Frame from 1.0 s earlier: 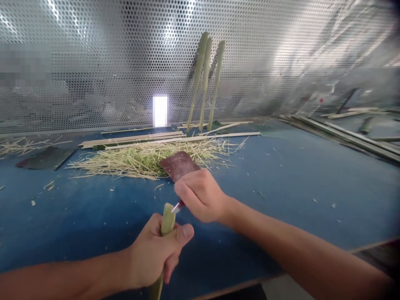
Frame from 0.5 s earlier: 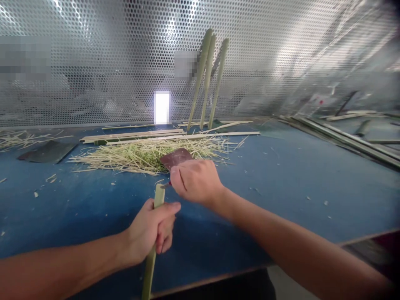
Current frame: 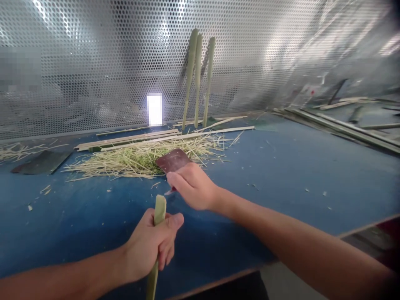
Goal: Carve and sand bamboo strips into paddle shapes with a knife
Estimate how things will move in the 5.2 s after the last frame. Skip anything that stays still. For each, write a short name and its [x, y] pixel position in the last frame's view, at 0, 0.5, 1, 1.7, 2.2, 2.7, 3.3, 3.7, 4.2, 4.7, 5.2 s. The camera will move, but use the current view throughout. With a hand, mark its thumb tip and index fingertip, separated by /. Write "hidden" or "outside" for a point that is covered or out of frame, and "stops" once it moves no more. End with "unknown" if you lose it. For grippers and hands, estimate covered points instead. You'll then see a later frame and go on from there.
green bamboo strip: [156, 247] [148, 248] [150, 252] [148, 249] [147, 252] [147, 248] [142, 263] [149, 275] [150, 249] stops
small red-handled knife: [173, 190] [163, 197] [179, 169] [166, 193] [176, 179] [165, 197] [162, 181] [163, 181] [166, 181] [169, 182] [166, 190]
left hand: [184, 209]/[160, 246] [181, 214]/[153, 246] [180, 214]/[154, 250] [180, 213]/[151, 242] [177, 212]/[153, 250] [178, 210]/[153, 246] [165, 196]/[143, 227] [180, 227]/[151, 259] [160, 198]/[163, 226] [155, 191]/[164, 220] [157, 197]/[160, 226]
right hand: [169, 174]/[184, 194] [160, 178]/[171, 201] [177, 158]/[188, 176] [161, 177]/[173, 199] [170, 165]/[183, 183] [160, 177]/[173, 200] [162, 166]/[172, 180] [176, 158]/[182, 170] [175, 159]/[187, 174] [168, 167]/[181, 188] [164, 171]/[172, 192]

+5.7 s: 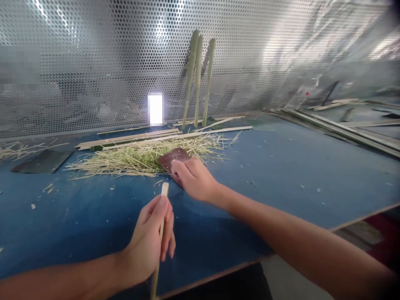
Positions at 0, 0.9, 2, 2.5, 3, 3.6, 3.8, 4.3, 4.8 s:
green bamboo strip: [159, 241] [154, 243] [164, 251] [156, 232] [155, 236] [157, 227] [158, 226] [155, 230] [154, 232]
small red-handled knife: [174, 174] [166, 175] hidden [167, 184] [166, 184] [172, 181] [170, 182] stops
left hand: [166, 191]/[168, 219] [158, 185]/[162, 215] [166, 200]/[168, 234] [161, 188]/[164, 218] [155, 184]/[163, 213] [159, 186]/[166, 217] [159, 185]/[166, 215] [159, 185]/[167, 214] [156, 186]/[166, 216]
right hand: [174, 161]/[183, 180] [172, 160]/[178, 173] [178, 153]/[185, 167] [167, 167]/[176, 190] [164, 167]/[170, 184] [173, 164]/[182, 185] [170, 166]/[181, 189] [168, 166]/[176, 187] [169, 167]/[177, 186]

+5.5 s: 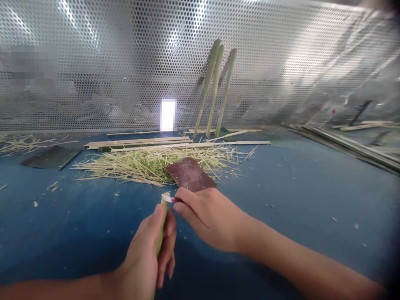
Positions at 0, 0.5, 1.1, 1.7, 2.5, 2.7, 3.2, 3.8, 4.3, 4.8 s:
green bamboo strip: [158, 245] [168, 244] [169, 237] [167, 240] [162, 250] [162, 250] [167, 237] stops
small red-handled knife: [175, 200] [182, 203] [182, 203] [190, 185] [187, 180] [187, 180] [185, 207] [182, 211] [185, 207] [180, 209]
left hand: [163, 201]/[172, 236] [179, 201]/[181, 227] [192, 203]/[182, 222] [195, 205]/[177, 230] [197, 209]/[177, 223] [191, 213]/[177, 225] [185, 209]/[179, 232] [194, 207]/[181, 226] [201, 212]/[177, 232] [198, 207]/[176, 232]
right hand: [175, 202]/[182, 212] [183, 204]/[196, 217] [187, 208]/[197, 218] [190, 189]/[198, 204] [188, 178]/[199, 194] [188, 177]/[198, 194] [188, 209]/[201, 222] [189, 214]/[201, 228] [187, 208]/[203, 225] [188, 215]/[194, 226]

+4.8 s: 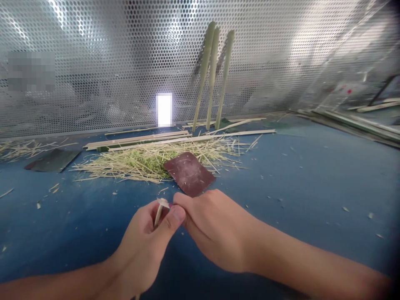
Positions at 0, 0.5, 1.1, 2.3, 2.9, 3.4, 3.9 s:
small red-handled knife: [171, 206] [170, 206] [168, 208] [168, 210] [171, 212] [179, 187] [175, 215]
left hand: [184, 203]/[165, 229] [195, 219]/[171, 232] [190, 208]/[169, 239] [186, 207]/[166, 238] [181, 212]/[167, 249] [171, 227]/[161, 243] [175, 226]/[175, 245]
right hand: [178, 211]/[186, 222] [175, 211]/[186, 221] [177, 220]/[180, 225] [176, 219]/[182, 227] [183, 223]/[186, 232] [179, 188]/[195, 208] [176, 215]/[196, 230]

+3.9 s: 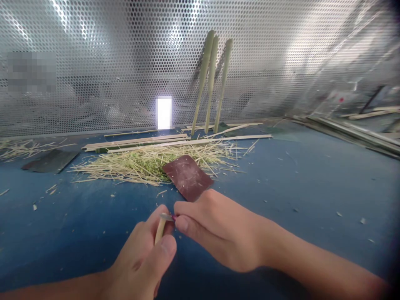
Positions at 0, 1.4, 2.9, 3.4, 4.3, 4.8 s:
green bamboo strip: [157, 241] [154, 254] [154, 263] [148, 260] [152, 245] [155, 239]
small red-handled knife: [174, 218] [179, 191] [172, 186] [174, 198] [172, 195] [169, 215]
left hand: [174, 230]/[173, 248] [196, 236]/[170, 239] [193, 236]/[166, 260] [177, 218]/[164, 253] [188, 230]/[160, 247] [177, 213]/[166, 252]
right hand: [175, 218]/[194, 234] [180, 188]/[193, 208] [172, 185]/[184, 200] [171, 190]/[178, 204] [173, 189]/[178, 203] [167, 215]/[179, 225]

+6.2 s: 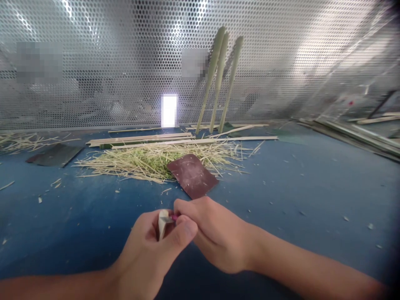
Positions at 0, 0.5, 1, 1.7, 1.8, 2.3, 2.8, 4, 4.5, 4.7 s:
green bamboo strip: [161, 237] [161, 239] [163, 241] [171, 241] [173, 242] [170, 242] [168, 250] [172, 250] [178, 260] [177, 253]
small red-handled knife: [174, 218] [175, 218] [178, 202] [184, 225] [185, 223] [182, 220] [184, 199] [183, 225] [191, 193] [197, 220]
left hand: [195, 218]/[172, 241] [196, 221]/[178, 245] [195, 217]/[172, 248] [210, 229]/[181, 253] [210, 229]/[182, 251] [211, 229]/[179, 250] [201, 227]/[173, 265] [210, 223]/[178, 268] [223, 248]/[180, 277] [219, 242]/[176, 269]
right hand: [176, 220]/[193, 232] [180, 222]/[190, 231] [182, 203]/[190, 216] [180, 199]/[202, 229] [180, 198]/[202, 229] [182, 199]/[203, 225] [189, 183]/[194, 210] [184, 204]/[199, 231] [193, 176]/[204, 206] [194, 195]/[206, 222]

